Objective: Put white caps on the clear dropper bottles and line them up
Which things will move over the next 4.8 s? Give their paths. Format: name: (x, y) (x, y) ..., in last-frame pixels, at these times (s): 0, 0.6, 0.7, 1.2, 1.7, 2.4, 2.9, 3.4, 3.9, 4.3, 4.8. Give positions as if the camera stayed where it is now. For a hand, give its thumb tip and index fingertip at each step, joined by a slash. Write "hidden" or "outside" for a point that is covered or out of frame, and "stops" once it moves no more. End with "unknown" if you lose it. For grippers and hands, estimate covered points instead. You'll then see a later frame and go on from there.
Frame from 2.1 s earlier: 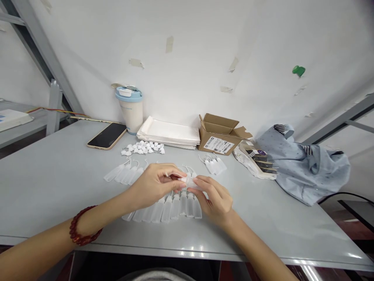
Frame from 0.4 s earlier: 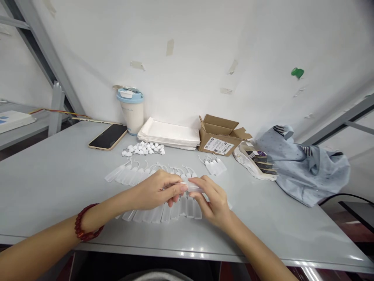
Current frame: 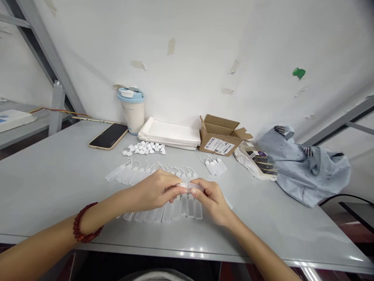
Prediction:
clear dropper bottle: (192, 187) (210, 163) (213, 160) (218, 163) (221, 166) stops
clear dropper bottle: (228, 203) (228, 203) (228, 203) (228, 203) (228, 203) (226, 201) (224, 189) (220, 173) (192, 183) (187, 194) (188, 187)
clear dropper bottle: hidden (216, 207) (216, 207) (216, 207) (216, 207) (216, 207) (216, 207) (218, 188) hidden hidden hidden
white needle cap: hidden hidden hidden (128, 153) (127, 145) hidden hidden (147, 148) (174, 171) (180, 172) (182, 172)
left hand: (185, 188)/(172, 201) (140, 141)/(139, 144) (126, 145)/(125, 144) (128, 151)/(125, 151) (129, 148)/(122, 150) (148, 149)/(141, 153) (149, 150)/(141, 154) (152, 151)/(143, 154) (176, 174)/(174, 176) (185, 173)/(184, 178) (183, 171)/(184, 178)
right hand: (190, 188)/(187, 194) (210, 166)/(205, 159) (213, 163)/(211, 156) (217, 162)/(216, 158) (222, 176)/(228, 184) (224, 203)/(220, 193) (225, 189)/(218, 184) (216, 173)/(210, 167) (195, 188)/(191, 180) (191, 198)/(186, 189) (192, 193)/(187, 184)

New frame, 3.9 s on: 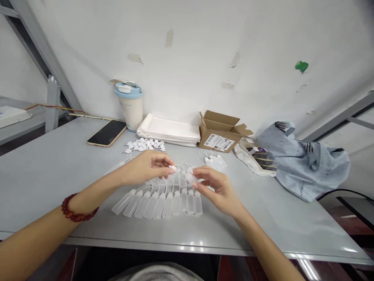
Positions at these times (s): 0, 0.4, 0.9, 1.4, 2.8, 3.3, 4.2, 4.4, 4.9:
clear dropper bottle: (192, 180) (187, 190) (188, 184) (189, 182) (193, 183) (195, 185) (193, 185) (194, 184) (193, 187)
white needle cap: (174, 168) (180, 169) (181, 169) (183, 176) (184, 183) (185, 182) (186, 185) (187, 182) (186, 187)
left hand: (176, 171)/(174, 172) (185, 169)/(184, 175) (183, 167)/(183, 174) (186, 177)/(184, 179) (184, 186)/(186, 186) (188, 183)/(185, 182) (188, 187)/(191, 186) (189, 184)/(191, 185) (186, 190)/(189, 190)
right hand: (195, 185)/(191, 177) (191, 195)/(186, 185) (192, 189)/(187, 180) (193, 187)/(186, 179) (191, 179)/(192, 185) (191, 185)/(190, 183) (194, 179)/(191, 186) (192, 184)/(192, 183) (192, 182)/(193, 180)

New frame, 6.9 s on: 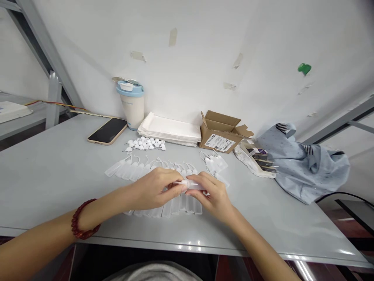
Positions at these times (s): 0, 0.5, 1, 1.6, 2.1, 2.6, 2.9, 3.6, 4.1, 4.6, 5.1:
clear dropper bottle: (195, 186) (196, 185) (195, 182) (195, 186) (194, 184) (217, 159) (218, 162) (221, 162) stops
white needle cap: (184, 183) (185, 185) (185, 182) (184, 185) (185, 184) (212, 154) (214, 155) (216, 156) hidden hidden hidden
white needle cap: hidden hidden hidden hidden hidden hidden hidden (141, 148) (150, 147) (151, 148) (156, 150)
left hand: (183, 185)/(176, 194) (185, 187)/(176, 196) (184, 186)/(179, 193) (184, 187)/(178, 194) (184, 186)/(179, 188) (145, 145)/(149, 144) (139, 147)/(142, 146) (139, 150)/(140, 150) (148, 149)/(149, 147) (149, 151)/(150, 149) (157, 153)/(155, 151)
right hand: (188, 192)/(186, 179) (192, 185)/(188, 191) (191, 184)/(187, 185) (191, 187)/(185, 186) (192, 180)/(189, 189) (215, 160)/(213, 152) (216, 161)/(213, 156) (220, 171)/(227, 174) (220, 184)/(221, 177) (221, 186)/(216, 176) (220, 184)/(215, 179)

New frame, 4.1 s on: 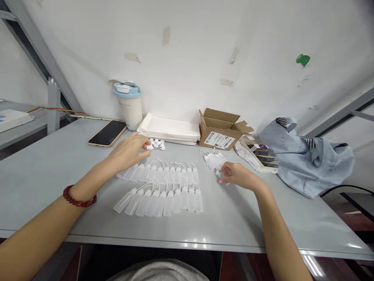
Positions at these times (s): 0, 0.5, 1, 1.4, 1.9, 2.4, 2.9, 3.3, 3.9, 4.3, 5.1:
clear dropper bottle: (221, 176) (221, 177) (219, 176) (208, 164) (186, 183) (188, 184) (192, 180) (195, 181) stops
white needle cap: (150, 148) (150, 148) (155, 151) (170, 159) (183, 168) (182, 173) (183, 177) (184, 181) stops
left hand: (148, 150)/(149, 148) (149, 151)/(149, 149) (156, 153)/(155, 152) (173, 160)/(169, 160) (185, 169)/(183, 170) (185, 174)/(186, 174) (185, 178)/(181, 179) (186, 180)/(178, 192) (184, 187)/(185, 186) (187, 184)/(180, 197) (186, 188)/(181, 189)
right hand: (221, 181)/(222, 174) (222, 183)/(217, 174) (221, 181)/(216, 177) (210, 169)/(207, 162) (193, 186)/(185, 175) (192, 185)/(184, 177) (193, 178)/(190, 172) (193, 185)/(190, 181) (193, 178)/(191, 177) (189, 191)/(190, 185) (193, 181)/(188, 185)

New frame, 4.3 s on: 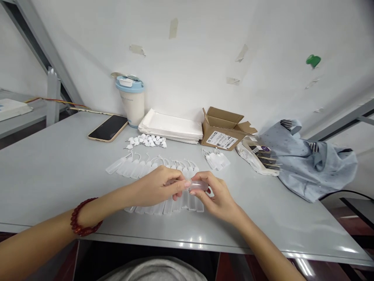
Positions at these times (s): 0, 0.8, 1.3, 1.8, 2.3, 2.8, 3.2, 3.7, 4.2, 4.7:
clear dropper bottle: (199, 186) (200, 183) (199, 181) (198, 182) (199, 176) (209, 159) (208, 163) (209, 165) (205, 166) (205, 166)
white needle cap: (188, 184) (189, 183) (189, 181) (187, 183) (189, 174) (206, 154) (204, 160) (206, 160) (202, 160) (202, 160)
left hand: (190, 184)/(182, 197) (188, 188)/(183, 189) (189, 183)/(183, 200) (187, 188)/(184, 188) (185, 177)/(183, 175) (147, 136)/(148, 134) (146, 140)/(149, 138) (153, 147)/(156, 147) (152, 146)/(155, 143) (159, 147)/(160, 143)
right hand: (191, 191)/(192, 184) (196, 181)/(190, 184) (198, 183)/(190, 178) (196, 182)/(190, 182) (197, 174)/(191, 176) (210, 161)/(208, 154) (206, 165)/(208, 160) (206, 164)/(209, 166) (202, 197)/(218, 201) (202, 200)/(214, 209)

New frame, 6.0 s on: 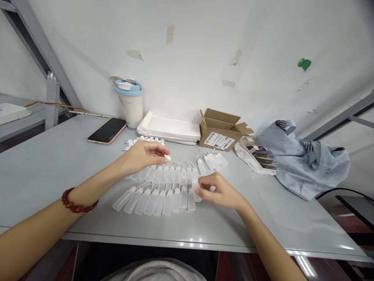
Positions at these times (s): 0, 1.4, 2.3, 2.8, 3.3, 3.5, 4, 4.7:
clear dropper bottle: (197, 190) (190, 179) (193, 180) (196, 184) (197, 178) (197, 179) stops
white needle cap: (167, 158) (182, 177) (184, 177) (187, 184) (186, 180) stops
left hand: (170, 160)/(170, 154) (184, 179)/(182, 177) (187, 177)/(180, 190) (183, 188)/(185, 189) (187, 179)/(181, 191) (188, 177)/(180, 194) (182, 185)/(181, 187) (185, 178)/(176, 194)
right hand: (196, 191)/(208, 198) (191, 185)/(185, 176) (193, 183)/(186, 175) (194, 175)/(200, 192) (193, 183)/(191, 175) (194, 184)/(191, 176) (195, 176)/(194, 185) (193, 182)/(186, 176)

